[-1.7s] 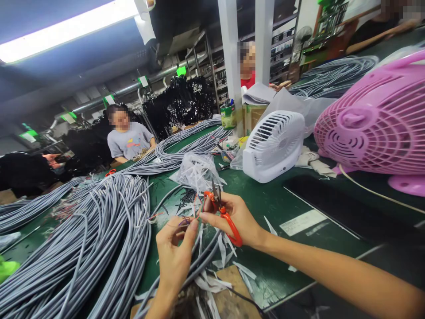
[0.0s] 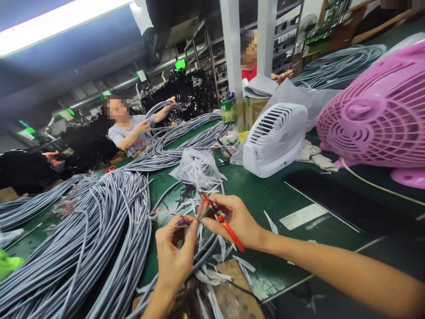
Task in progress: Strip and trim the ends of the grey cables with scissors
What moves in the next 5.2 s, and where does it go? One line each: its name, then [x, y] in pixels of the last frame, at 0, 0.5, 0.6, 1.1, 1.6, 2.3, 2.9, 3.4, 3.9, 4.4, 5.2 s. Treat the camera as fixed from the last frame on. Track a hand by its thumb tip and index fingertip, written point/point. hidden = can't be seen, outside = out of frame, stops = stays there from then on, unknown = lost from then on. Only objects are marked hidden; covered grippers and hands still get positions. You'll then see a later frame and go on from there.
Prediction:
red-handled scissors: [220, 218] [222, 220] [222, 218] [229, 188] [220, 214] [215, 220] [217, 226] [216, 214] [218, 218] [220, 221] [223, 193]
grey cable with exposed coloured wires: [189, 223] [187, 219] [189, 219] [190, 212] [193, 215] [197, 221] [193, 215] [201, 222] [192, 226] [200, 235] [181, 216]
left hand: [197, 222]/[200, 230] [195, 217]/[196, 225] [198, 217]/[198, 223] [198, 214]/[198, 223] [198, 216]/[192, 209] [208, 223]/[204, 216] [198, 216]/[197, 215] [206, 222]/[210, 226] [191, 217]/[193, 234] [197, 222]/[197, 246] [179, 219]/[172, 207]
right hand: [203, 220]/[205, 220] [199, 220]/[204, 220] [198, 218]/[205, 217] [206, 191]/[215, 193] [196, 213]/[206, 213] [217, 214]/[212, 219] [215, 216]/[211, 223] [212, 214]/[210, 212] [204, 218]/[212, 218] [200, 229]/[207, 218] [204, 196]/[212, 195]

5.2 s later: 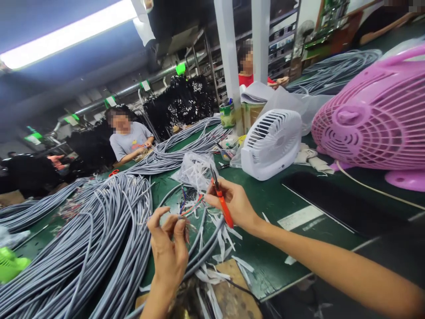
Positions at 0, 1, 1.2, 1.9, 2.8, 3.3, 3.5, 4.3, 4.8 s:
red-handled scissors: [220, 195] [228, 201] [231, 197] [224, 202] [229, 192] [226, 196] [227, 198] [208, 203] [208, 203]
grey cable with exposed coloured wires: [181, 216] [192, 220] [191, 214] [189, 215] [188, 211] [190, 217] [189, 217] [180, 218] [179, 218]
left hand: [180, 219]/[172, 208] [193, 222]/[186, 206] [195, 219]/[192, 210] [195, 217]/[192, 210] [192, 217]/[187, 211] [185, 222]/[190, 225] [185, 221]/[189, 225] [172, 224]/[183, 223] [171, 222]/[181, 223]
right hand: [202, 197]/[210, 196] [208, 207]/[211, 210] [211, 200]/[212, 206] [204, 202]/[207, 205] [210, 187]/[216, 189] [209, 193]/[216, 195] [214, 197]/[216, 198] [213, 197]/[209, 201] [213, 196]/[210, 200]

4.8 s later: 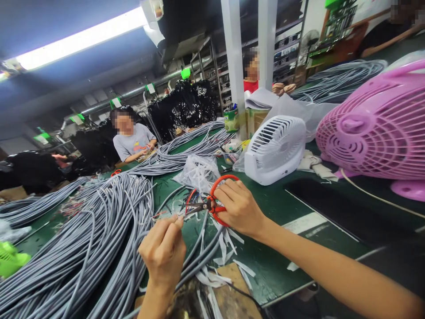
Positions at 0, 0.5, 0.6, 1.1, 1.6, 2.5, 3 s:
red-handled scissors: [212, 204] [211, 204] [210, 206] [211, 205] [208, 207] [215, 206] [226, 214]
grey cable with exposed coloured wires: [183, 217] [182, 216] [181, 216] [182, 216] [186, 216] [186, 210] [194, 217]
left hand: [175, 221]/[185, 223] [175, 221]/[184, 225] [175, 220]/[182, 223] [176, 221]/[183, 226] [184, 219]/[186, 222] [189, 216]/[187, 209] [200, 219]/[199, 216]
right hand: [217, 197]/[214, 201] [215, 197]/[213, 202] [215, 198]/[213, 203] [217, 197]/[214, 202] [216, 202]/[210, 205] [199, 207]/[209, 209] [199, 218]/[214, 214]

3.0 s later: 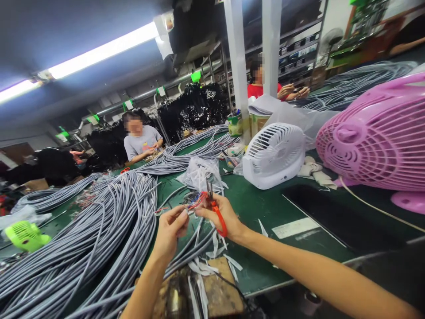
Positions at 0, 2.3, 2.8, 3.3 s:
red-handled scissors: [215, 208] [197, 238] [195, 234] [199, 240]
right hand: [192, 209]/[206, 208] [200, 238]/[197, 240] [200, 235]/[195, 236] [195, 237]/[189, 240]

